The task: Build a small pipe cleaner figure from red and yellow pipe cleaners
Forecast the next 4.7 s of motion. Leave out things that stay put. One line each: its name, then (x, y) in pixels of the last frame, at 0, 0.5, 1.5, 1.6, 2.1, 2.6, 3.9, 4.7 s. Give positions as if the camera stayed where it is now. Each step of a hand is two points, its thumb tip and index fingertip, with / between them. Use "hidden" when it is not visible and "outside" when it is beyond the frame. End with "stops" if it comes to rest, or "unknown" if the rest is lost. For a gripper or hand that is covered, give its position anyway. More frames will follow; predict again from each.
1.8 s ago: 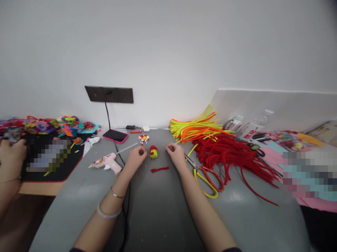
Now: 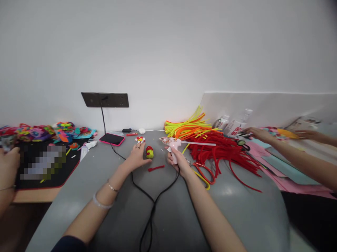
red and yellow pipe cleaner figure: (150, 153) (147, 146) stops
pink hot glue gun: (173, 145) (170, 148) (169, 151) (169, 150) (169, 151) (169, 151) (168, 154) (166, 156)
left hand: (150, 161)/(147, 144) (148, 153)/(147, 141) (150, 153)/(147, 141) (151, 153)/(148, 141) (150, 153)/(149, 141) (150, 153)/(149, 141) (149, 154)/(150, 141) (147, 152)/(148, 141)
right hand: (172, 147)/(166, 149) (168, 151)/(163, 154) (168, 155)/(162, 158) (168, 155)/(162, 158) (168, 156)/(163, 160) (167, 155)/(165, 162) (165, 158)/(163, 164) (163, 161)/(163, 159)

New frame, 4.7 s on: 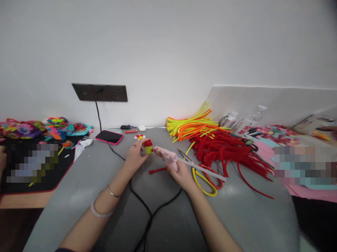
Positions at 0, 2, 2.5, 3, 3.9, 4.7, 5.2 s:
red and yellow pipe cleaner figure: (148, 147) hidden (106, 164) (147, 142) (152, 144) stops
pink hot glue gun: (168, 157) (106, 158) (106, 163) stops
small googly eye: hidden (146, 156) (146, 156) hidden hidden (156, 145) (156, 145)
right hand: (166, 164)/(166, 161) (106, 164)/(109, 169) (147, 154)/(144, 154) (147, 157)/(147, 156) (160, 142)/(161, 141) (157, 145)/(156, 145) (159, 144)/(159, 144)

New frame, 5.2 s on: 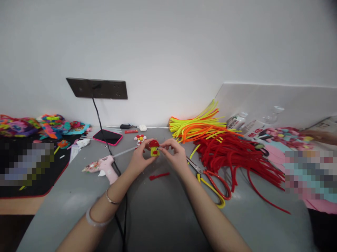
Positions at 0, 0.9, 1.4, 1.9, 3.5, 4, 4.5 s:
right hand: (161, 147)/(161, 147) (162, 147)/(171, 151) (162, 148)/(172, 152) (161, 149)/(170, 153) (106, 146)/(105, 146) (104, 146)/(104, 147) (135, 141)/(137, 141)

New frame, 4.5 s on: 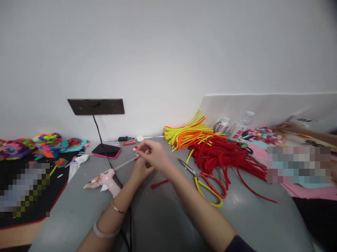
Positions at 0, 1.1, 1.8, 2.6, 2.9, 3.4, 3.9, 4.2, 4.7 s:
red and yellow pipe cleaner figure: hidden (153, 157) (153, 158) (153, 158) (153, 157) (153, 158) (150, 155) (152, 155) (161, 141)
small googly eye: hidden (159, 150) hidden hidden hidden hidden (148, 157) (149, 157) hidden
left hand: (155, 162)/(153, 152) (154, 164)/(153, 150) (154, 165)/(153, 151) (154, 165)/(153, 151) (154, 165)/(153, 151) (154, 165)/(153, 151) (152, 162)/(149, 148) (153, 162)/(150, 148) (148, 158)/(144, 146)
right hand: (136, 152)/(137, 152) (158, 150)/(160, 149) (155, 156)/(155, 156) (155, 155)/(156, 152) (155, 155)/(158, 151) (155, 156)/(158, 150) (159, 145)/(159, 143) (154, 151)/(150, 148) (164, 139)/(163, 135)

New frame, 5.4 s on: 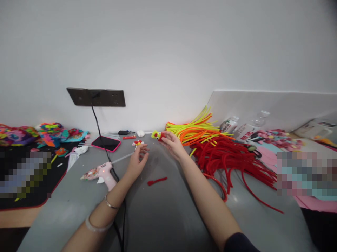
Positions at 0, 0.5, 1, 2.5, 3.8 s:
red and yellow pipe cleaner figure: (158, 136) (162, 134) (153, 147) (156, 150) (156, 152)
right hand: (162, 138)/(163, 133) (165, 135)/(165, 131) (156, 147)/(153, 141) (155, 149)/(154, 140) (167, 158)/(165, 145)

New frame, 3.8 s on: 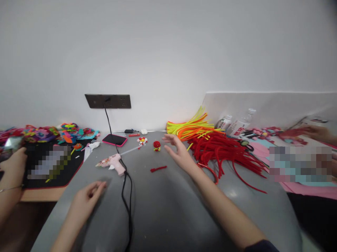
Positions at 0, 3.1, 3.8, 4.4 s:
orange pipe cleaner: hidden (209, 104) (192, 218) (146, 188)
scissors with yellow and red handles: (205, 171) (205, 171) (205, 171) (197, 169)
right hand: (165, 146)/(164, 136) (225, 74)/(210, 84) (178, 168)/(175, 169) (199, 175)/(197, 168)

